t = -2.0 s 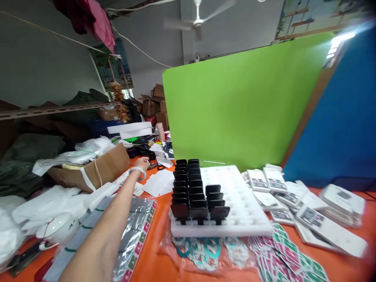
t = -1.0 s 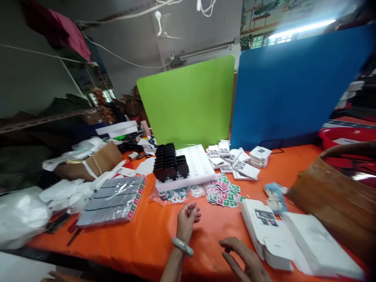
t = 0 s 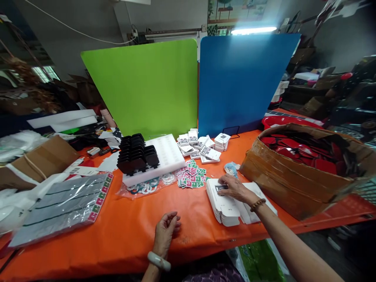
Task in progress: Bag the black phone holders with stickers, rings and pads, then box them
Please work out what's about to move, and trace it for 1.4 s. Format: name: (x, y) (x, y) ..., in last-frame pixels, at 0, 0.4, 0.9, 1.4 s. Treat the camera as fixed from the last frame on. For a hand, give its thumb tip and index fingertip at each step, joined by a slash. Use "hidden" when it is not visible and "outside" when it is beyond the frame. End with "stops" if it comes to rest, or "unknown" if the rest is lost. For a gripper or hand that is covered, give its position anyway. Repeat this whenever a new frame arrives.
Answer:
white phone holder retail box: (225, 197) (225, 199) (213, 205) (189, 229)
left hand: (180, 215)/(177, 214) (183, 216)/(181, 215) (187, 209)/(191, 207) (174, 211)/(198, 220)
right hand: (220, 190)/(220, 186) (220, 193)/(221, 185) (213, 192)/(214, 193) (183, 216)/(188, 216)

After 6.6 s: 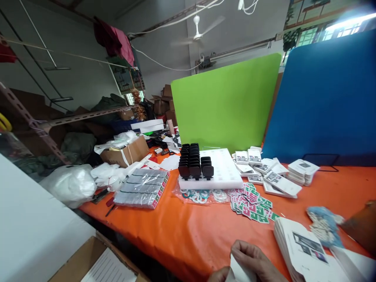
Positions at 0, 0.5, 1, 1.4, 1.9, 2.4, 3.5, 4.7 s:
white phone holder retail box: (238, 272) (228, 272) (221, 260) (224, 270) (259, 176) (273, 191) stops
blue and white wiping cloth: (324, 225) (324, 225) (324, 225) (324, 225) (324, 225) (324, 225) (324, 225) (319, 209)
black folding phone holder: (208, 172) (208, 172) (208, 172) (208, 172) (208, 172) (208, 172) (218, 178) (231, 246)
right hand: (232, 250)/(236, 260) (238, 238)/(236, 246) (237, 240)/(235, 242) (237, 244)/(239, 250) (274, 181)/(279, 180) (228, 176)/(228, 174) (223, 164)/(228, 164) (311, 199)/(311, 201)

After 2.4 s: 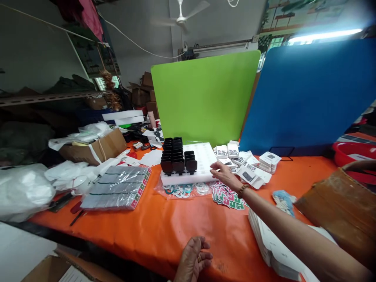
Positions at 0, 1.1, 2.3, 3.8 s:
blue and white wiping cloth: (284, 201) (284, 201) (284, 195) (236, 256)
black folding phone holder: (191, 166) (203, 173) (217, 241) (213, 261)
left hand: (197, 239)/(203, 241) (185, 224)/(194, 229) (218, 232)/(222, 239) (199, 238)/(217, 257)
right hand: (211, 171)/(211, 169) (208, 159)/(212, 159) (278, 186)/(278, 188) (216, 241)/(220, 237)

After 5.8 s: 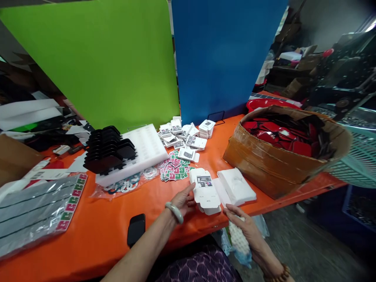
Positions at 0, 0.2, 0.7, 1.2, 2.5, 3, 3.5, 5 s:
stack of flat white boxes: hidden (205, 190) (204, 187) (206, 178) hidden (217, 158) stops
blue and white wiping cloth: (239, 240) (238, 242) (237, 233) (236, 230) (224, 227) (198, 221) (160, 237) (225, 219)
black folding phone holder: (136, 230) (136, 230) (136, 230) (136, 230) (136, 230) (136, 230) (134, 238) (202, 212)
right hand: (227, 211)/(225, 205) (226, 212)/(223, 207) (226, 204)/(224, 203) (226, 202)/(222, 201) (221, 209)/(219, 209) (185, 206)/(187, 205) (145, 225)/(145, 222) (213, 202)/(214, 196)

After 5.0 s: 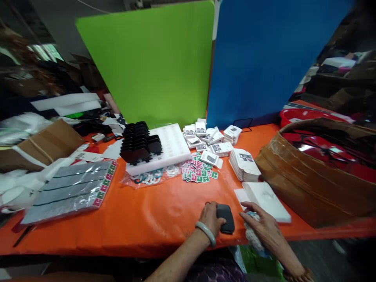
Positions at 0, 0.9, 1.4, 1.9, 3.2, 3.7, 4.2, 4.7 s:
blue and white wiping cloth: (253, 231) (166, 153) (192, 175) (198, 206) (201, 216) (210, 199) (209, 217) (210, 226)
black folding phone holder: (154, 146) (153, 149) (172, 182) (187, 189) (185, 198) (191, 227) (189, 222) (178, 229)
left hand: (223, 221)/(219, 207) (154, 179)/(153, 162) (158, 178)/(177, 182) (181, 200)/(193, 203) (181, 206)/(191, 204) (184, 211)/(196, 219) (180, 211)/(191, 217) (172, 213)/(177, 219)
right hand: (240, 211)/(240, 204) (155, 145)/(154, 144) (176, 167)/(180, 166) (170, 200)/(166, 198) (172, 212)/(167, 209) (186, 186)/(185, 195) (192, 204)/(196, 206) (189, 238)/(178, 235)

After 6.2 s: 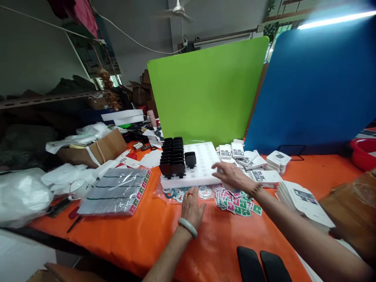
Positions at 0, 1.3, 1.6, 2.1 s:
blue and white wiping cloth: (231, 186) (245, 246) (244, 234) (252, 245)
black folding phone holder: (190, 161) (225, 222) (230, 267) (223, 255)
left hand: (204, 203)/(200, 189) (213, 228)/(223, 228) (215, 237)/(233, 245) (208, 238)/(225, 256)
right hand: (214, 173)/(211, 169) (207, 244)/(200, 232) (217, 214)/(210, 214) (227, 216)/(231, 229)

